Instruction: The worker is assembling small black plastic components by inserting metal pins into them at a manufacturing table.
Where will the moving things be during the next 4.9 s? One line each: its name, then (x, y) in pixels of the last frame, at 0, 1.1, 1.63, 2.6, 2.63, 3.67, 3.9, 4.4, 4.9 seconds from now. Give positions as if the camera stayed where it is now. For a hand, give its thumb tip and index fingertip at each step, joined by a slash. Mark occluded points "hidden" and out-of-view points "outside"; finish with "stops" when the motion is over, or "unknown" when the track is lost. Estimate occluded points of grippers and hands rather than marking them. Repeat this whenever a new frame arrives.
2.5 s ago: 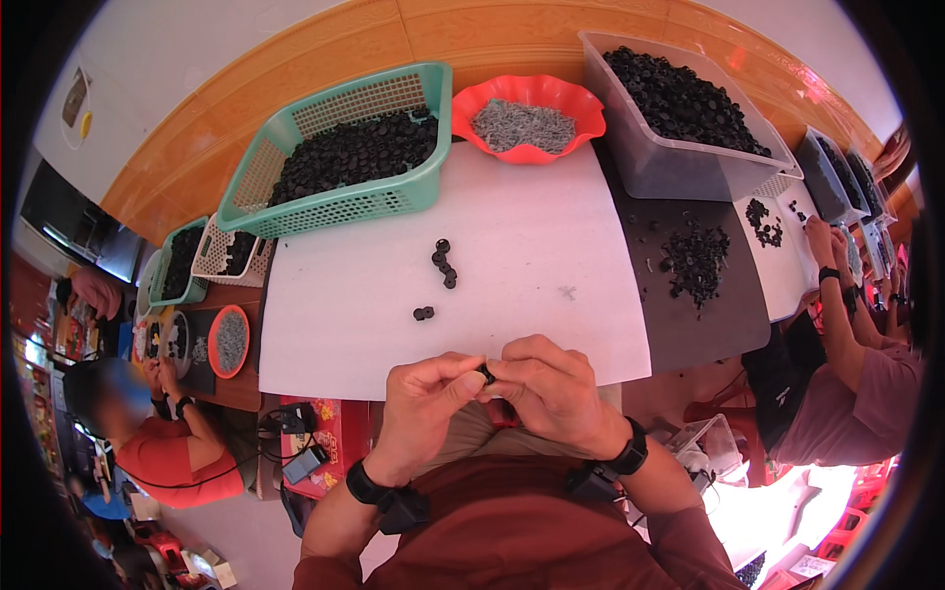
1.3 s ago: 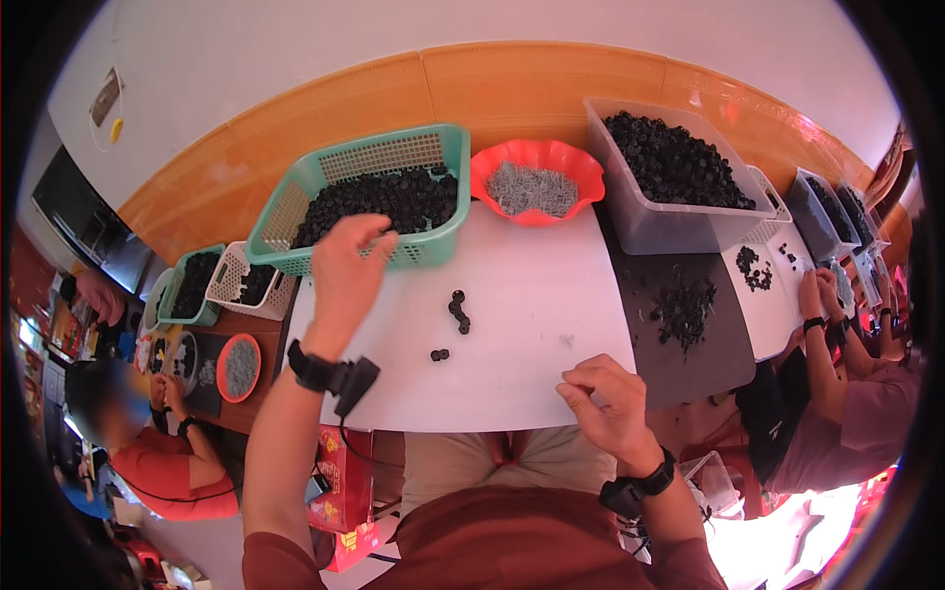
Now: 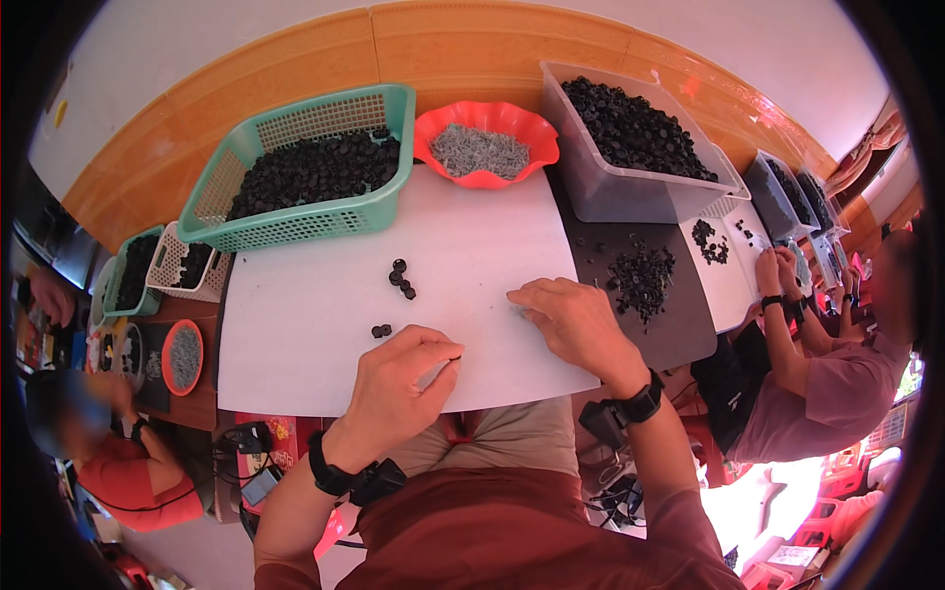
small black plastic part: (456, 358) (475, 358) (475, 365) (475, 378) (475, 379) (481, 389) (486, 387) (474, 374) (474, 368)
thin metal pin: hidden (529, 313) (496, 365) (487, 373) (487, 374) hidden hidden hidden hidden
left hand: (451, 366)/(457, 351) (472, 366)/(476, 350) (488, 370)/(490, 361) (481, 390)/(477, 366) (481, 391)/(476, 367) (482, 398)/(476, 369) (479, 393)/(479, 367) (456, 374)/(468, 357) (453, 370)/(464, 351)
right hand: (536, 313)/(518, 298) (539, 321)/(542, 307) (508, 371)/(513, 357) (503, 378)/(498, 370) (503, 379)/(498, 371) (499, 406)/(484, 382) (490, 401)/(480, 375) (475, 385)/(478, 365) (475, 375)/(479, 358)

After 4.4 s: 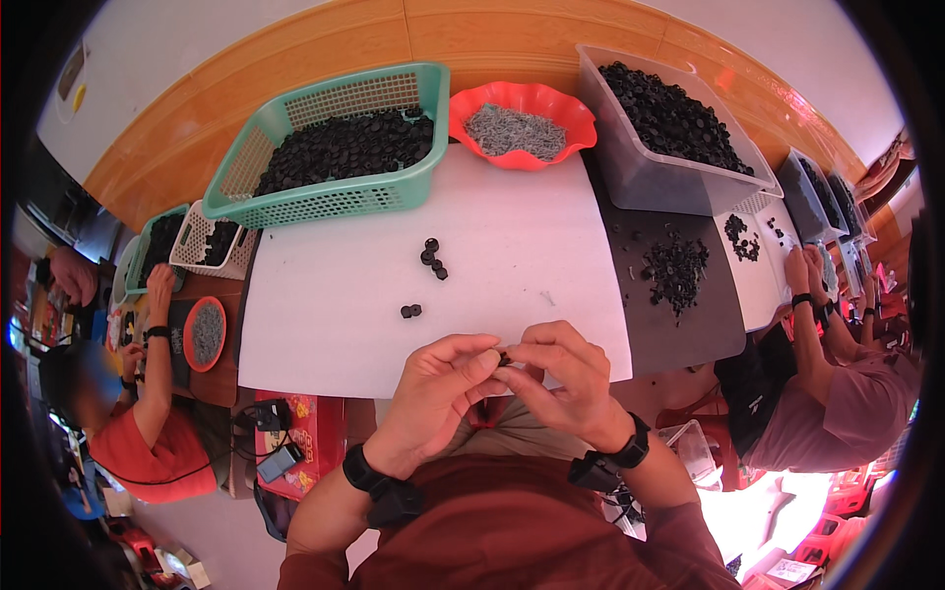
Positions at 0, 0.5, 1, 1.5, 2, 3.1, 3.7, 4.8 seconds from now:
small black plastic part: (503, 358) (504, 352) (524, 344) (535, 346) (527, 339) (499, 343) (479, 354) (479, 358)
black plastic wheel: (431, 245) (431, 245) (431, 245) (427, 242) (437, 291) (450, 336) (464, 347) (473, 352)
thin metal pin: hidden hidden (516, 339) (524, 341) (517, 336) (487, 341) hidden hidden
left hand: (485, 357)/(499, 341) (482, 354)/(494, 335) (433, 256)/(419, 233) (430, 250)/(425, 242) (447, 301)/(444, 282) (428, 335)/(449, 314) (442, 347)/(460, 330) (453, 357)/(470, 336)
right hand: (504, 370)/(509, 350) (505, 360)/(510, 342) (526, 354)/(532, 335) (534, 355)/(539, 338) (526, 350)/(533, 329) (497, 357)/(505, 332) (480, 371)/(487, 344) (484, 367)/(484, 345)

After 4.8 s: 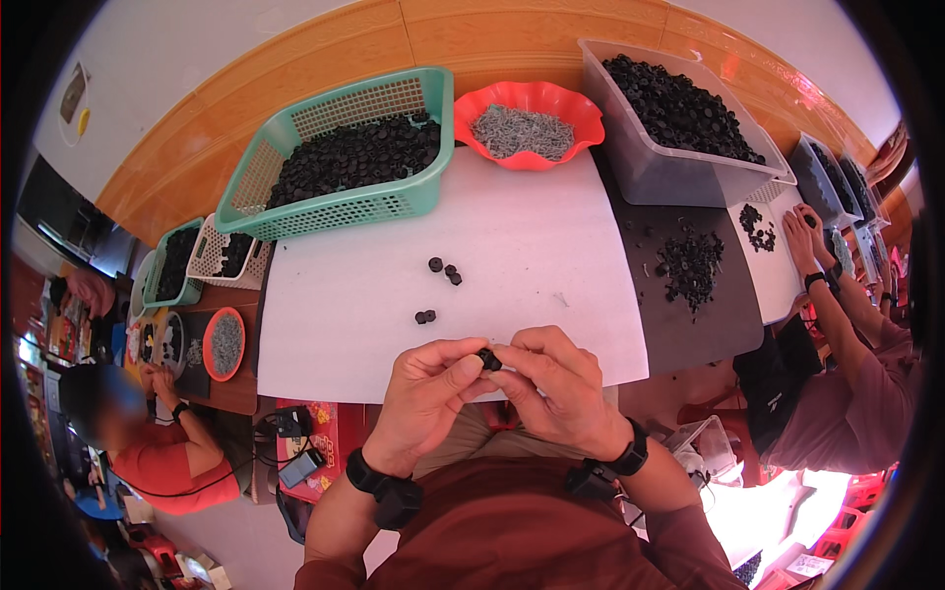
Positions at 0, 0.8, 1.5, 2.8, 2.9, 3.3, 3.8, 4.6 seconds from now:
small black plastic part: (493, 363) (495, 360) (496, 369) (506, 390) (507, 395) (512, 405) (482, 373) (396, 280)
black plastic wheel: (486, 357) (490, 355) (492, 365) (501, 388) (503, 393) (507, 403) (479, 373) (394, 280)
left hand: (467, 362)/(484, 341) (472, 357)/(487, 341) (481, 369)/(493, 350) (491, 388)/(491, 377) (494, 393)/(489, 381) (502, 404)/(493, 389) (482, 385)/(470, 372) (398, 292)/(390, 284)
right hand: (499, 371)/(498, 350) (505, 370)/(500, 345) (512, 380)/(501, 357) (504, 400)/(498, 377) (504, 406)/(499, 384) (515, 415)/(509, 396) (563, 305)/(561, 289) (572, 299)/(568, 293)

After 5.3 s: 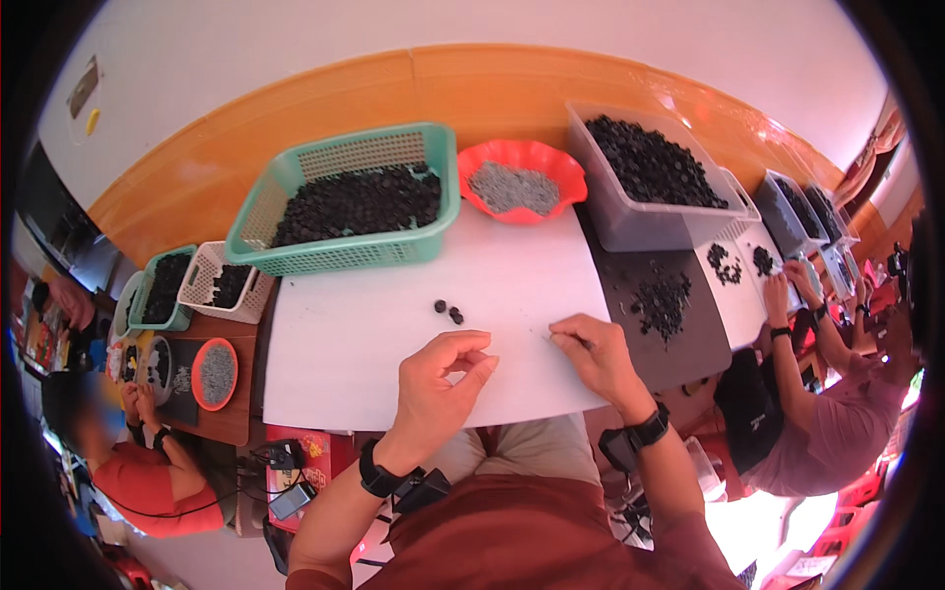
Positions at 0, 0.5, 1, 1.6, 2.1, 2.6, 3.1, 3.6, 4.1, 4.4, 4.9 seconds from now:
black plastic wheel: (440, 307) (440, 307) (440, 307) (431, 307) (424, 319) (426, 321) (425, 323) (437, 344) (453, 368) (415, 352) (406, 336)
thin metal pin: (549, 333) (555, 331) (550, 335) (552, 333) (557, 331) (555, 330) (558, 331) (568, 327) (513, 377) (521, 374) (521, 371)
left hand: (488, 359)/(485, 338) (542, 360)/(536, 340) (430, 321)/(425, 301) (431, 314)/(430, 297) (425, 326)/(425, 312) (426, 331)/(427, 313) (426, 335)/(424, 321) (432, 367)/(431, 341) (455, 383)/(453, 361) (418, 358)/(418, 342) (405, 345)/(400, 337)
right hand: (558, 336)/(554, 328) (562, 340)/(557, 330) (556, 342)/(552, 333) (557, 340)/(553, 331) (559, 336)/(557, 329) (560, 337)/(558, 329) (561, 338)/(559, 330) (571, 335)/(571, 325) (520, 388)/(516, 374) (527, 382)/(524, 370) (527, 380)/(524, 370)

